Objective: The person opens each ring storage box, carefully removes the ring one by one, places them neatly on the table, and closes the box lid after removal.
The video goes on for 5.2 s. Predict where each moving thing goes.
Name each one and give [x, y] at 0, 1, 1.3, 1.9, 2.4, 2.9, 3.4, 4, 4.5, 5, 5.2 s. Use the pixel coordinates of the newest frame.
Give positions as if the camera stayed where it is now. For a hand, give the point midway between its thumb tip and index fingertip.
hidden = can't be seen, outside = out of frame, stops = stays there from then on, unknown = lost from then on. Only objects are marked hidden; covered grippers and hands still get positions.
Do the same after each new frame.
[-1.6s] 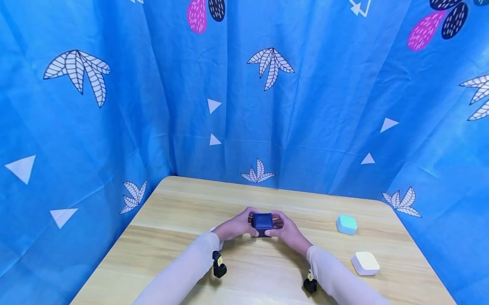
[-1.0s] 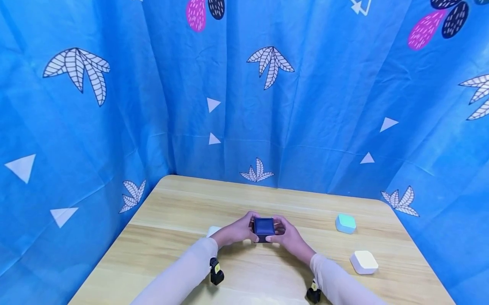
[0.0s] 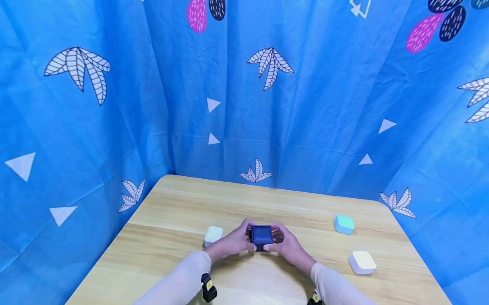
dark blue ring box: [261, 237] [256, 242] [255, 243] [254, 243] [251, 242] stops
left hand: [254, 238] [244, 246] [243, 248] [245, 245] stops
right hand: [264, 237] [258, 238] [258, 241] [256, 236] [250, 234] [252, 237] [251, 240] [251, 239] [252, 237] [253, 233] [253, 231]

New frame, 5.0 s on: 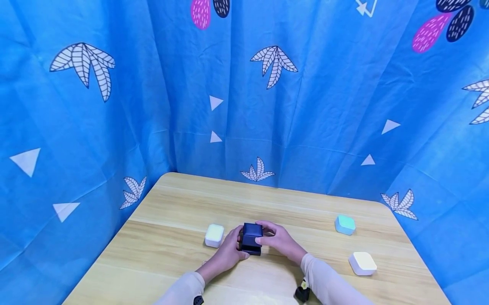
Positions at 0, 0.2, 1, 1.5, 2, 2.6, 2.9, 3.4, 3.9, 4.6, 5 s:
right hand: [253, 232] [254, 229] [256, 222] [257, 220] [260, 224] [262, 233] [257, 240] [252, 245] stops

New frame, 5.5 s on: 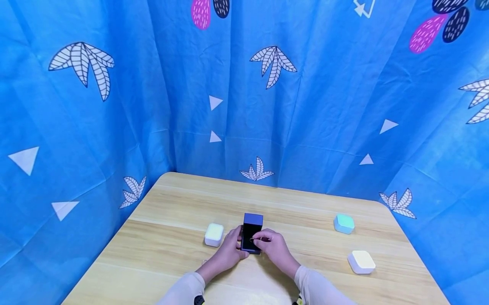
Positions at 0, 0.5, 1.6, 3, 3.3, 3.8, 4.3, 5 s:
thin metal ring: [252, 240] [253, 249] [249, 275] stops
right hand: [250, 241] [252, 251] [245, 273] [254, 245] [261, 229] [259, 219] [257, 219] [257, 223]

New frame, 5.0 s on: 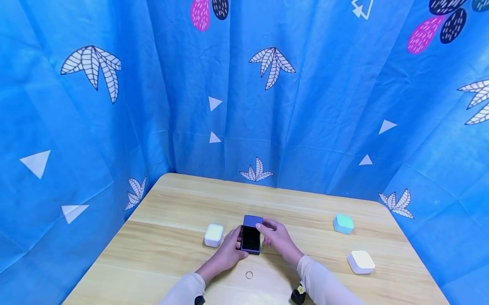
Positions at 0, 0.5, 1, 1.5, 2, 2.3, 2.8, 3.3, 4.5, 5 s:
left hand: [244, 242] [244, 241] [243, 240] [242, 240] [242, 241] [242, 241] [244, 238] [246, 230] [294, 233] [317, 240]
right hand: [257, 223] [255, 227] [254, 233] [253, 237] [252, 239] [252, 240] [253, 238] [256, 235] [300, 239] [323, 243]

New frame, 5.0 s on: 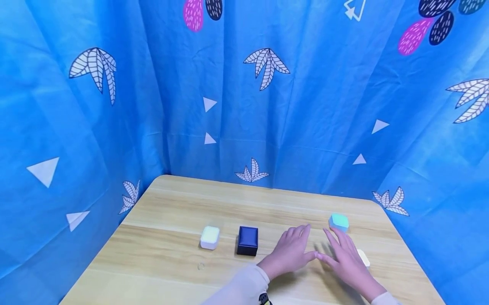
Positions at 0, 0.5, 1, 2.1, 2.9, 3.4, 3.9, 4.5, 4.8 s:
cream white ring box: [364, 258] [364, 258] [356, 259] [354, 257] [341, 255] [330, 253] [319, 250] [306, 248] [304, 248]
left hand: [313, 240] [334, 251] [346, 258] [352, 262] [337, 259] [327, 257] [316, 254] [300, 252] [296, 251]
right hand: [319, 242] [347, 248] [364, 259] [359, 263] [345, 261] [336, 259] [325, 257] [313, 252] [310, 251]

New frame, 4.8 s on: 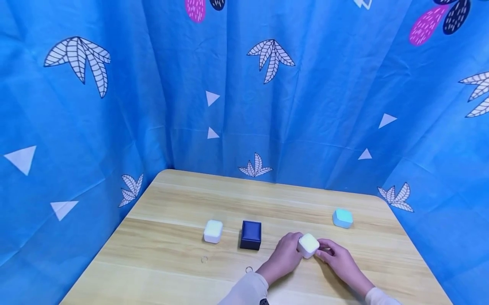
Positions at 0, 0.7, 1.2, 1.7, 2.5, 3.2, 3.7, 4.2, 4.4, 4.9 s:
cream white ring box: [308, 246] [300, 242] [296, 239] [291, 238] stops
left hand: [299, 247] [292, 242] [289, 239] [285, 238] stops
right hand: [314, 247] [306, 241] [301, 237] [295, 236] [292, 239] [291, 238] [292, 235] [292, 229] stops

